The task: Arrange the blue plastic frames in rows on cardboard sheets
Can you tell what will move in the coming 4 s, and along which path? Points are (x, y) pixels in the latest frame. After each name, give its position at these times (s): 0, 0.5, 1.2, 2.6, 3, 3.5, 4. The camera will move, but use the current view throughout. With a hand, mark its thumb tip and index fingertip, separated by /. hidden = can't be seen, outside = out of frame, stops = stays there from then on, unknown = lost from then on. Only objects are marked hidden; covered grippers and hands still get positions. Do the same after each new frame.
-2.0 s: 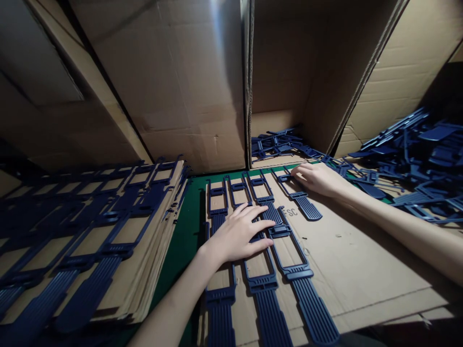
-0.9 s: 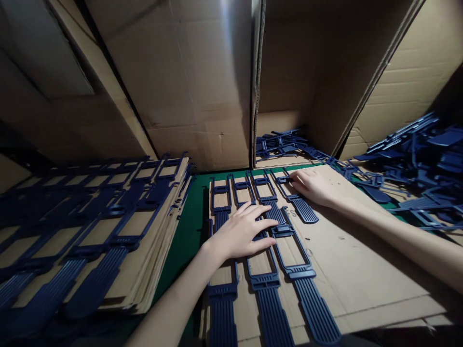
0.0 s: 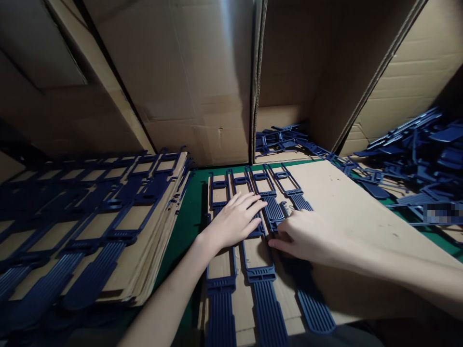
blue plastic frame: (295, 263) (310, 247) (299, 254) stops
left hand: (260, 220)/(268, 206) (260, 220)/(269, 203) (261, 219)/(268, 206) (259, 219)/(271, 212) (267, 228)/(276, 220) stops
right hand: (272, 238)/(291, 244) (299, 225)/(322, 242) (300, 230)/(313, 248) (291, 201)/(284, 191) (290, 198)/(284, 191) (320, 158)/(322, 157) (318, 155)/(321, 158)

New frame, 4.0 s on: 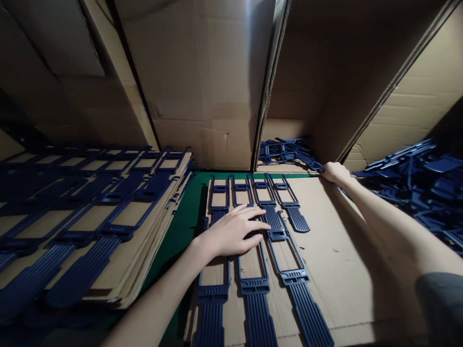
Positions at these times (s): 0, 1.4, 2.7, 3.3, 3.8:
blue plastic frame: (319, 172) (351, 266) (318, 271) (308, 278) (308, 278)
left hand: (263, 237)/(272, 231) (264, 236)/(273, 230) (262, 233)/(271, 226) (238, 198)/(232, 174) (214, 205)/(204, 196)
right hand: (319, 170)/(321, 174) (329, 242)/(326, 231) (340, 250)/(325, 242) (373, 211)/(367, 205) (383, 234)/(378, 234)

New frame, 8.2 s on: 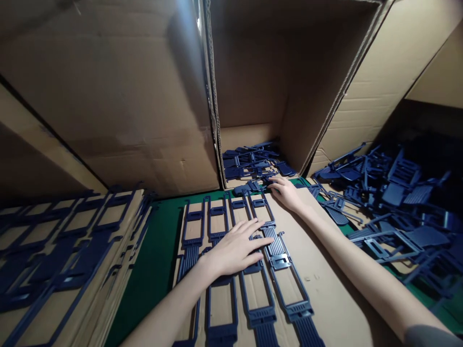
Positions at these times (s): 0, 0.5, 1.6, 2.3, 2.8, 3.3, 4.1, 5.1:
blue plastic frame: (259, 186) (261, 187) (261, 188) (293, 173) (313, 204) (312, 213) (309, 214) (297, 215)
left hand: (263, 256)/(274, 242) (265, 254)/(277, 239) (265, 257)/(274, 241) (267, 258)/(275, 242) (269, 257)/(276, 243) (270, 266)/(284, 255) (284, 315)/(292, 293) (272, 277)/(277, 245)
right hand: (273, 188)/(267, 188) (274, 187)/(271, 187) (272, 188)/(270, 188) (306, 169)/(300, 172) (323, 190)/(322, 189) (310, 189)/(314, 186) (309, 191)/(310, 185) (290, 202)/(284, 196)

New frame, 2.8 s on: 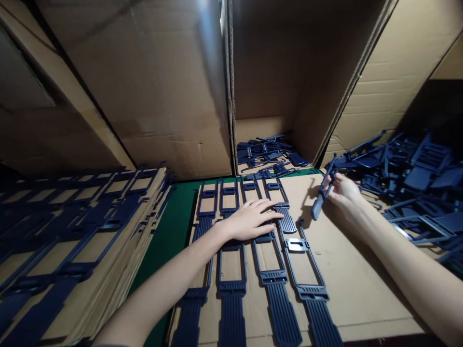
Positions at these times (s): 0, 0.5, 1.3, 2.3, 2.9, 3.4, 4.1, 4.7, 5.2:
blue plastic frame: (324, 190) (324, 199) (321, 200) (308, 199) (306, 199) (306, 201) (302, 199) stops
left hand: (276, 230)/(284, 219) (277, 234)/(291, 227) (289, 276)/(298, 261) (279, 246)/(285, 220) (281, 245)/(286, 219) unknown
right hand: (336, 175)/(334, 173) (322, 174)/(326, 171) (320, 176)/(322, 171) (300, 186)/(294, 181) (297, 188)/(293, 180) (296, 188)/(292, 182) (285, 204)/(277, 193) (283, 205)/(275, 197) (286, 197)/(282, 194)

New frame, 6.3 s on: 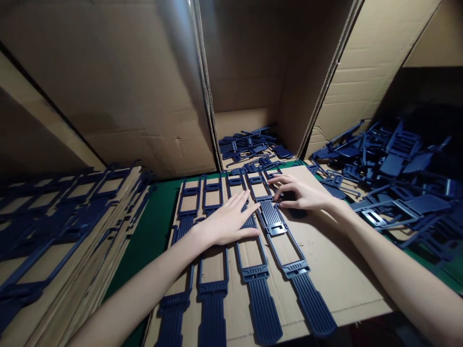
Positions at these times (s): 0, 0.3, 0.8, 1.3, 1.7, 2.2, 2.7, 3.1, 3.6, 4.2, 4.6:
blue plastic frame: hidden hidden hidden hidden (323, 174) (325, 152) (319, 156) (293, 172) (300, 178) (314, 205) (258, 271)
left hand: (262, 235)/(260, 205) (263, 235)/(260, 206) (263, 236)/(261, 205) (267, 245)/(272, 213) stops
right hand: (279, 207)/(277, 204) (279, 207)/(280, 208) (277, 207)/(281, 207) (306, 172)/(308, 164) (325, 182)/(325, 170) (323, 161)/(338, 149) (326, 147)/(311, 154) (303, 166)/(300, 160) (276, 199)/(271, 202) (286, 210)/(264, 191) (275, 246)/(260, 250)

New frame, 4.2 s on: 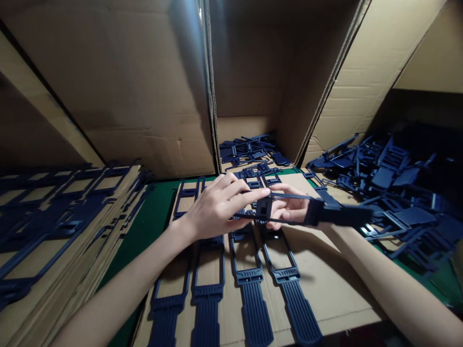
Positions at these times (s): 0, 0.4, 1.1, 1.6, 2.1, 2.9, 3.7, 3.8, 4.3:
blue plastic frame: (310, 211) (254, 275) (342, 234) (322, 251) (310, 246) (317, 263) (319, 266) (320, 267) (327, 267)
left hand: (252, 214)/(267, 191) (264, 227)/(247, 233) (262, 242)/(268, 226) (263, 259)/(275, 231) (262, 258)/(275, 231) (263, 257)/(276, 232) (262, 257)/(274, 232) stops
right hand: (282, 215)/(262, 196) (271, 250)/(256, 255) (301, 177)/(312, 191) (287, 193)/(297, 208) (291, 199)/(293, 196) (297, 208)/(298, 207) (316, 276)/(323, 272) (320, 278)/(324, 271) (325, 275)/(326, 268)

